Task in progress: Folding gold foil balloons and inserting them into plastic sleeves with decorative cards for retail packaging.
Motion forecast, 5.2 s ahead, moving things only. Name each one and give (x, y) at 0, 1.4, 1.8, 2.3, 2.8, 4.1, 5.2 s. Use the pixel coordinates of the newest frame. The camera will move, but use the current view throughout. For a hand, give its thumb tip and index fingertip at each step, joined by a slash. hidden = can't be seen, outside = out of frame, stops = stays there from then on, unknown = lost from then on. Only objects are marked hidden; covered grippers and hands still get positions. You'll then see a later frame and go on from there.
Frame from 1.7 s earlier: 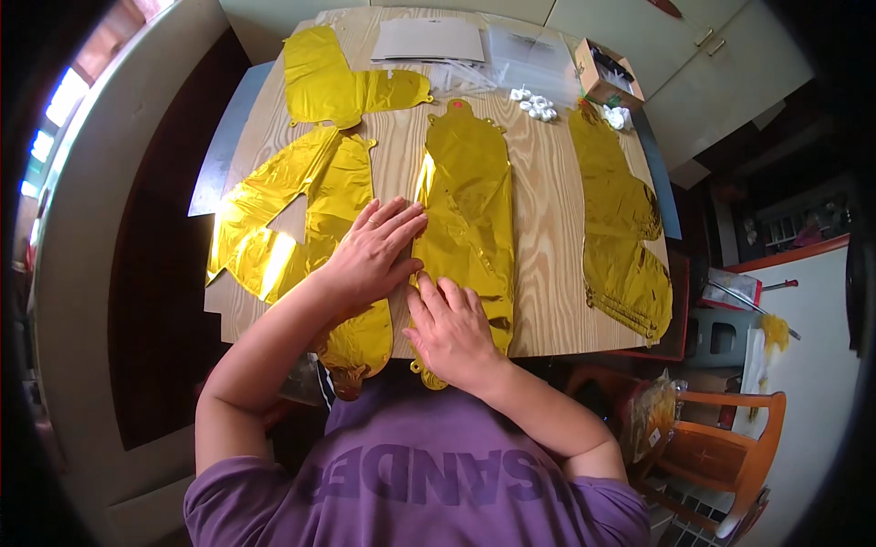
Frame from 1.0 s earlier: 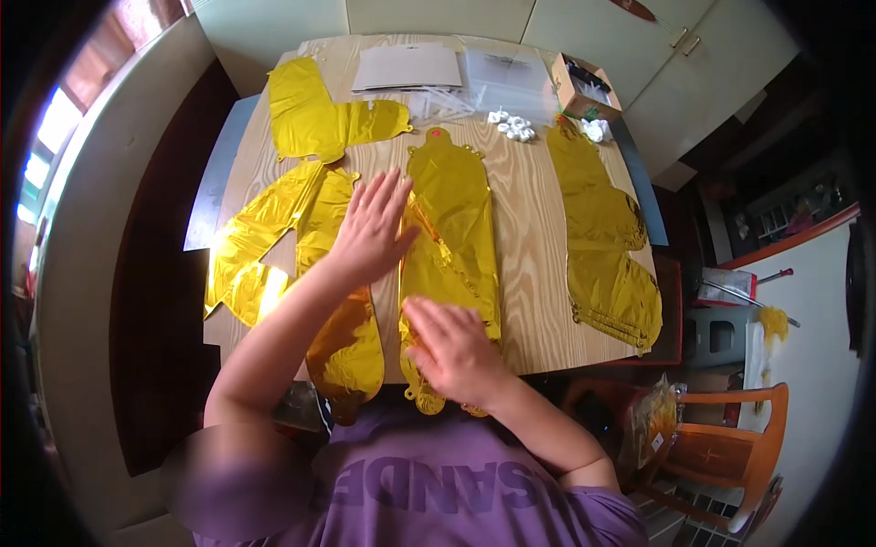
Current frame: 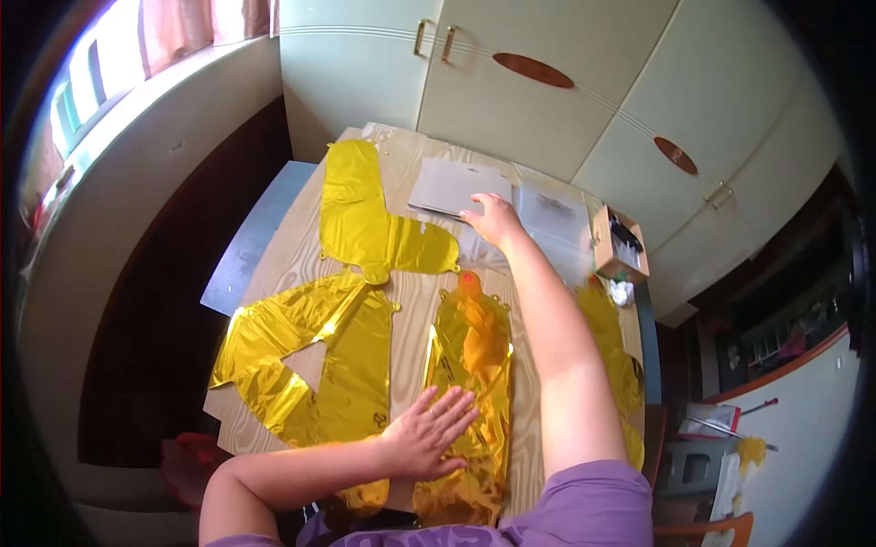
gold foil balloon with red valve: (472, 383) (472, 383) (472, 383) (472, 383) (472, 383) (472, 383) (456, 494)
FALL printed packaging card: (461, 186) hidden (466, 416) (381, 386) (359, 369) (596, 411) (479, 444)
FALL printed packaging card: hidden (461, 252) (491, 400) (612, 227) (458, 189) (469, 213) (469, 213)
left hand: (465, 462)/(475, 406) (410, 334)/(407, 297) (427, 402)/(433, 392) (317, 360)/(320, 378) (301, 349)/(315, 352) (432, 506)/(438, 470) (404, 467)/(428, 452)
right hand: (465, 213)/(476, 198) (557, 276)/(563, 264) (564, 401)/(567, 383) (639, 256)/(636, 243) (430, 194)/(441, 185) (629, 438)/(624, 417) (485, 519)/(483, 509)

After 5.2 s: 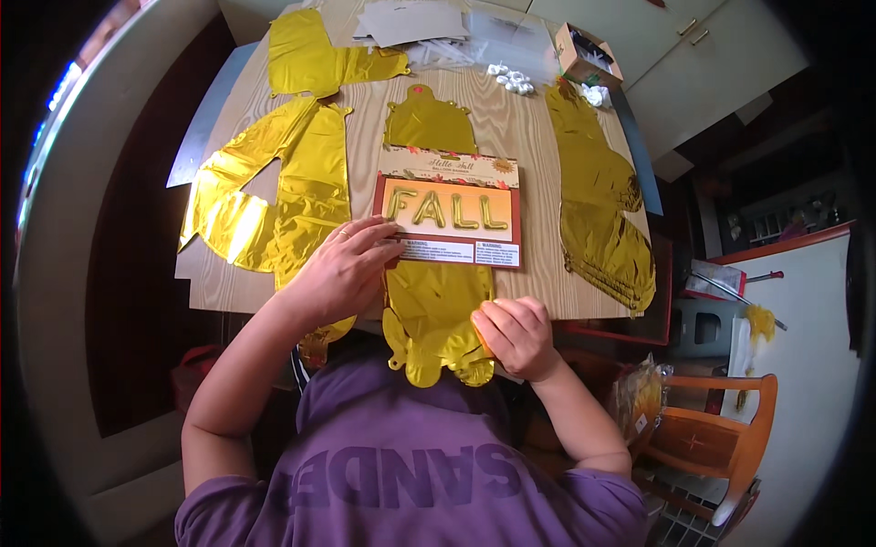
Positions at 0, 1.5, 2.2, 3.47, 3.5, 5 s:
gold foil balloon with red valve: (438, 284) (429, 244) (417, 259) (446, 229) (448, 229) (442, 218)
FALL printed packaging card: (450, 208) (434, 237) (414, 268) (368, 240) (367, 239) (367, 221)
left hand: (377, 267)/(400, 243) (382, 308)/(376, 266) (380, 340)/(406, 314) (389, 322)/(418, 303) (389, 321)/(417, 302) (389, 332)/(404, 248)
right hand: (484, 330)/(478, 313) (477, 299)/(493, 278) (440, 327)/(437, 303) (517, 314)/(521, 316) (513, 319)/(518, 313) (429, 354)/(420, 306)

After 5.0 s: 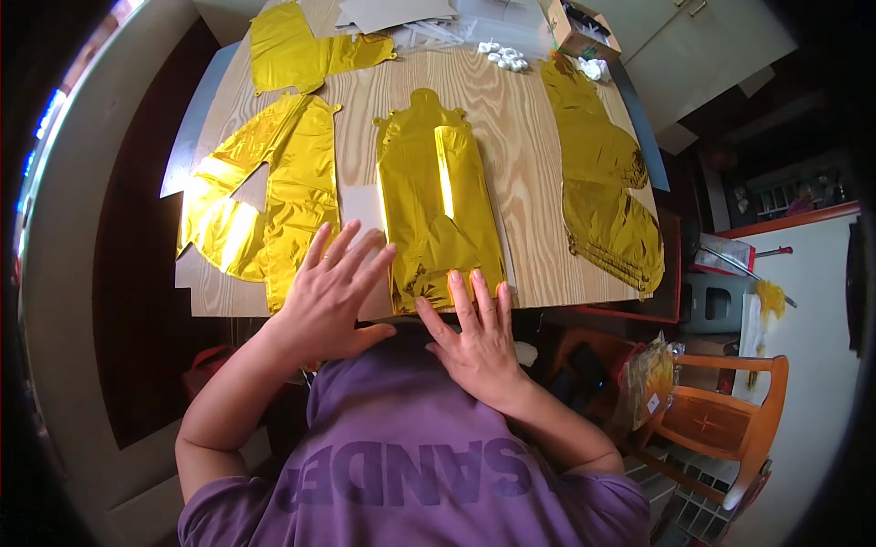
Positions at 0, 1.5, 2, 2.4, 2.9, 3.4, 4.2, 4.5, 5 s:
gold foil balloon with red valve: (435, 208) (431, 221) (450, 220) (432, 192) (436, 199) (441, 214) (451, 200) (455, 216) (441, 217)
left hand: (389, 328)/(397, 242) (462, 254)/(490, 193) (454, 217)/(459, 143) (435, 300)/(432, 220) (453, 318)/(445, 248) (427, 318)/(443, 270) (450, 297)/(462, 247) (441, 325)/(425, 250) (431, 310)/(425, 237)
right hand: (433, 346)/(419, 300) (435, 339)/(407, 302) (439, 340)/(411, 301) (440, 338)/(417, 304) (508, 194)/(511, 170) (494, 202)/(492, 198) (524, 203)/(521, 203) (507, 239)/(518, 199) unknown

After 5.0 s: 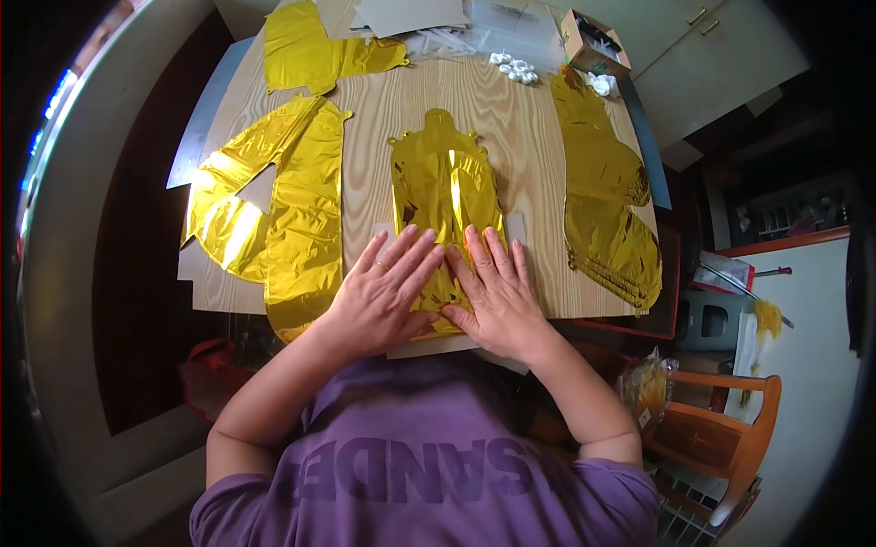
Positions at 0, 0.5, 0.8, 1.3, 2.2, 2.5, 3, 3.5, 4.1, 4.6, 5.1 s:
gold foil balloon with red valve: (446, 226) (455, 242) (466, 262) (449, 311) (453, 369) (450, 390) (465, 295) (474, 299) (456, 301) (467, 295) (460, 270)
FALL printed packaging card: (441, 345) (441, 345) (474, 370) (448, 388) (458, 422) (458, 428) (471, 325) (487, 320) (466, 315) (472, 311) (464, 285)
left hand: (431, 316)/(429, 245) (427, 322)/(424, 250) (426, 332)/(425, 260) (402, 317)/(373, 242) (395, 351)/(399, 313) (384, 356)/(384, 350) (401, 246)/(381, 242) (461, 292)/(475, 243) (461, 244)/(455, 232) (475, 220)/(444, 235) (426, 206)/(390, 214)

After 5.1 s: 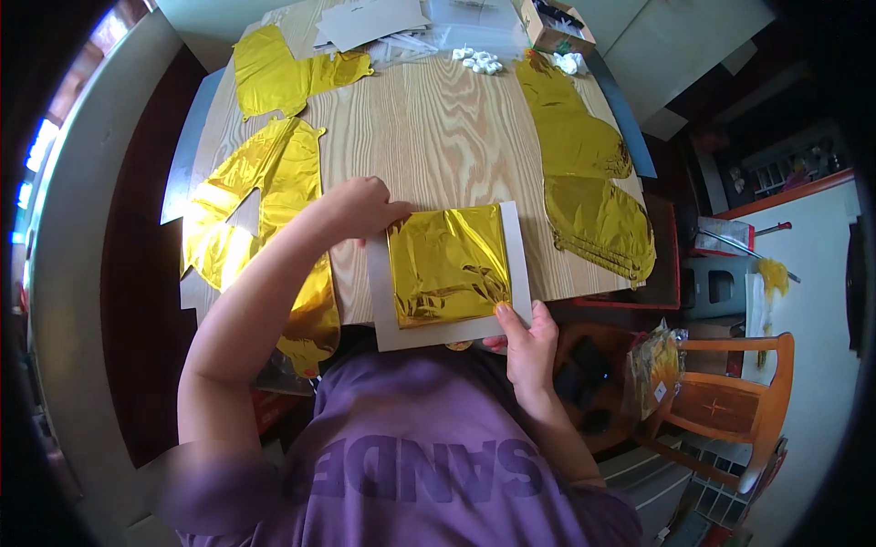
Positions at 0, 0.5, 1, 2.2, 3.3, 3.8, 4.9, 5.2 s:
gold foil balloon with red valve: (449, 265) (457, 260) (446, 254) (434, 260) (443, 234) (455, 243) (444, 249) (442, 249)
FALL printed packaging card: (449, 278) (450, 274) (446, 273) (441, 252) stops
small white ribbon roll: hidden hidden hidden hidden hidden (512, 97) (518, 136) (518, 136)
left hand: (407, 208)/(375, 220) (459, 288)/(455, 223) (460, 291)/(452, 219) (452, 293)/(401, 229) (458, 266)/(423, 199) (453, 259)/(428, 204) (438, 260)/(418, 207) (432, 255)/(417, 204)
right hand: (502, 303)/(506, 305) (500, 301)/(520, 294) (435, 263)/(461, 206) (445, 269)/(459, 210) unknown

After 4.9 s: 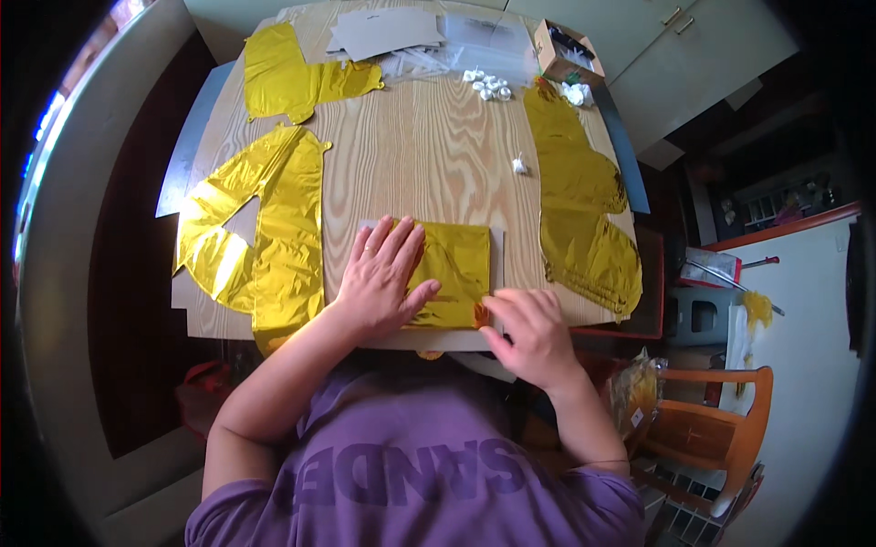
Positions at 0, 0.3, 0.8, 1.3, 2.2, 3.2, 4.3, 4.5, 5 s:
gold foil balloon with red valve: (438, 273) (437, 275) (433, 270) (431, 268) (432, 268) (425, 269) (406, 259) (400, 258) (411, 260)
FALL printed packaging card: (435, 290) (435, 290) (435, 290) (435, 290) (654, 186) (389, 212) stops
left hand: (431, 285)/(415, 230) (426, 279)/(416, 227) (398, 309)/(414, 235) (389, 266)/(409, 250) (390, 271)/(409, 255) (384, 281)/(403, 259) (378, 309)/(401, 289) (361, 301)/(384, 274) (366, 228)/(356, 213)
right hand: (492, 328)/(493, 298) (470, 329)/(463, 303) (450, 300)/(447, 282) (503, 334)/(505, 355) (656, 273)/(642, 272) (507, 288)/(520, 294) (431, 241)/(431, 203) (427, 279)/(421, 223) (442, 244)/(435, 211)

